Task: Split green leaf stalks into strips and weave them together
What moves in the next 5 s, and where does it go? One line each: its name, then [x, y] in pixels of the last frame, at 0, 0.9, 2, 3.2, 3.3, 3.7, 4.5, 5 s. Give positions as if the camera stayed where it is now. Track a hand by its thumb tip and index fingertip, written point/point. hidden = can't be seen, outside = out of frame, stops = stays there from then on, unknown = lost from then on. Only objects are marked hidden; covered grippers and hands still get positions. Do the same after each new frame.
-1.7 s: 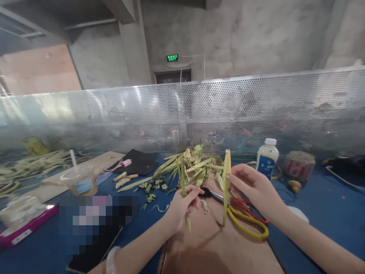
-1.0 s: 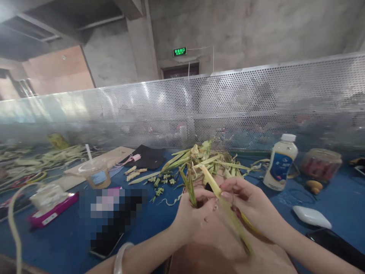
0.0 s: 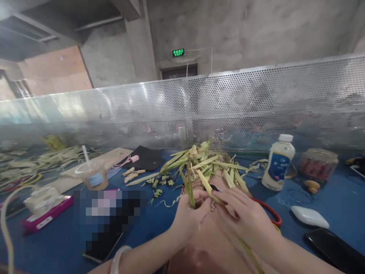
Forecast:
long pale green leaf stalk: [227, 215] [229, 220] [223, 242] [221, 233] [222, 234] [231, 228] [229, 177] [226, 179]
bunch of green leaf strips: [190, 190] [196, 195] [201, 192] [194, 188] [195, 192] [200, 195] [162, 173] [155, 168]
left hand: [213, 198]/[214, 203] [216, 205]/[217, 210] [219, 202]/[212, 204] [206, 192]/[205, 200] [209, 195]/[208, 199] [212, 202]/[213, 205] [170, 167]/[173, 167] [165, 166]/[166, 167]
right hand: [222, 205]/[212, 196] [225, 206]/[218, 204] [223, 207]/[215, 185] [219, 215]/[209, 187] [219, 214]/[209, 187] [223, 207]/[215, 196] [244, 177]/[242, 177] [240, 187]/[236, 180]

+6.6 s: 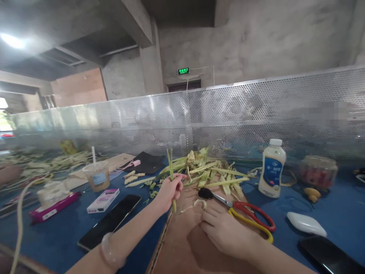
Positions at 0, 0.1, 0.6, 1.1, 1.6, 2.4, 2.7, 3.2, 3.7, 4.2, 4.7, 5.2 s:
bunch of green leaf strips: [172, 181] [176, 183] [181, 184] [189, 201] [195, 210] [197, 207] [196, 208] [197, 203] [197, 207] [194, 200] stops
left hand: [184, 176]/[186, 178] [187, 179]/[191, 182] [191, 180]/[198, 187] [197, 187]/[212, 192] [201, 197]/[213, 199] [201, 195]/[213, 202] [200, 195]/[210, 199] [203, 197]/[213, 201] [201, 201]/[211, 202] [199, 194]/[206, 197] [197, 191]/[205, 196] [200, 194]/[207, 190]
right hand: [206, 229]/[209, 235] [207, 228]/[209, 234] [208, 229]/[205, 235] [199, 211]/[194, 217] [201, 214]/[197, 218] [200, 208]/[194, 208] [203, 208]/[197, 208] [205, 206]/[198, 210] [203, 207]/[200, 212] [201, 210]/[193, 207] [198, 228]/[189, 219] [196, 224]/[191, 220]

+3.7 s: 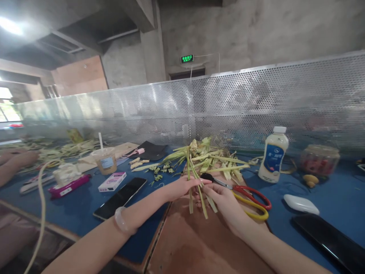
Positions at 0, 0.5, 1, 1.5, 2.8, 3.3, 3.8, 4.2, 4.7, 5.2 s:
bunch of green leaf strips: [198, 186] [196, 181] [195, 179] [196, 179] [199, 181] [202, 177] [205, 174] [207, 173] [208, 172] [195, 185]
left hand: [202, 181]/[211, 183] [200, 175]/[207, 179] [199, 173]/[206, 179] [201, 175]/[208, 173] [201, 195]/[210, 170] [208, 190]/[212, 177] [206, 186]/[208, 182] [205, 185]/[208, 182] [197, 169]/[204, 170] [198, 169]/[198, 162]
right hand: [204, 186]/[201, 191] [202, 189]/[194, 187] [198, 203]/[191, 197] [197, 200]/[192, 198] [198, 194]/[199, 203] [204, 191]/[203, 196] [206, 186]/[202, 191] [206, 186]/[203, 191] [207, 188]/[206, 187] [197, 200]/[194, 198]

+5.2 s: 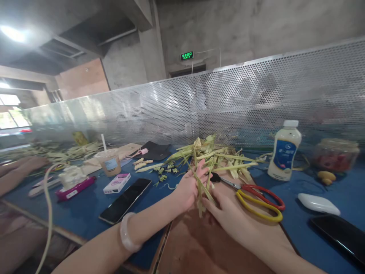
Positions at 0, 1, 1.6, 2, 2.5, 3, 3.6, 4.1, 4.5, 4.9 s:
bunch of green leaf strips: [202, 185] [210, 179] [215, 179] [216, 176] [219, 183] [220, 185] [209, 174] [210, 172] [211, 172] [207, 170]
short green leaf strip: hidden hidden hidden [211, 204] [211, 216] stops
left hand: [204, 169]/[204, 162] [210, 181]/[211, 182] [210, 185]/[212, 186] [208, 182]/[207, 191] [220, 197]/[214, 203] [220, 194]/[217, 202] [210, 180]/[207, 187] [212, 185]/[210, 191] [214, 189]/[209, 195] [215, 190]/[212, 194]
right hand: [204, 201]/[201, 199] [210, 190]/[211, 193] [221, 177]/[214, 186] [223, 179]/[219, 186] [218, 182]/[213, 183] [219, 179]/[213, 181] [215, 189]/[213, 194] [216, 189]/[212, 192] [218, 193]/[217, 197] [218, 196]/[217, 197]

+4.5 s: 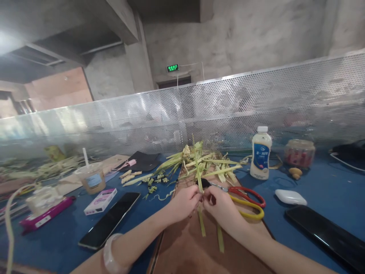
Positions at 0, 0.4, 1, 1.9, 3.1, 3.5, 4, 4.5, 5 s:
bunch of green leaf strips: [199, 178] [195, 177] [196, 179] [201, 177] [203, 182] stops

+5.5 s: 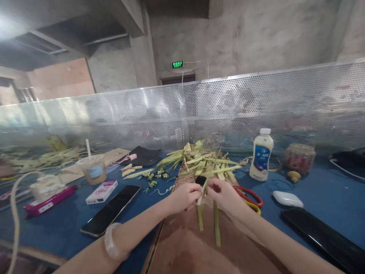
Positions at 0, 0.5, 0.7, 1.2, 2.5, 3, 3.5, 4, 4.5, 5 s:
bunch of green leaf strips: [205, 184] [207, 181] [207, 181] [207, 182] [168, 165] [202, 193] [205, 204] [202, 204] [206, 207] [205, 211]
short green leaf strip: [200, 218] [200, 218] [200, 218] [200, 218] [200, 218] [200, 218] [200, 218] [200, 218] [215, 219] [222, 226]
left hand: [202, 195]/[198, 201] [201, 197]/[197, 199] [202, 197]/[195, 198] [201, 196]/[197, 200] [171, 165]/[168, 173] [203, 200]/[201, 208] [208, 209]/[204, 217] [198, 191]/[198, 191] [205, 198]/[208, 191] [207, 197]/[211, 191]
right hand: [208, 189]/[209, 194] [208, 191]/[210, 196] [209, 192]/[211, 196] [211, 186]/[213, 191] [253, 161]/[253, 162] [208, 191]/[212, 200] [204, 193]/[209, 200] [206, 195]/[211, 202] [215, 205]/[220, 210] [205, 201]/[210, 210]

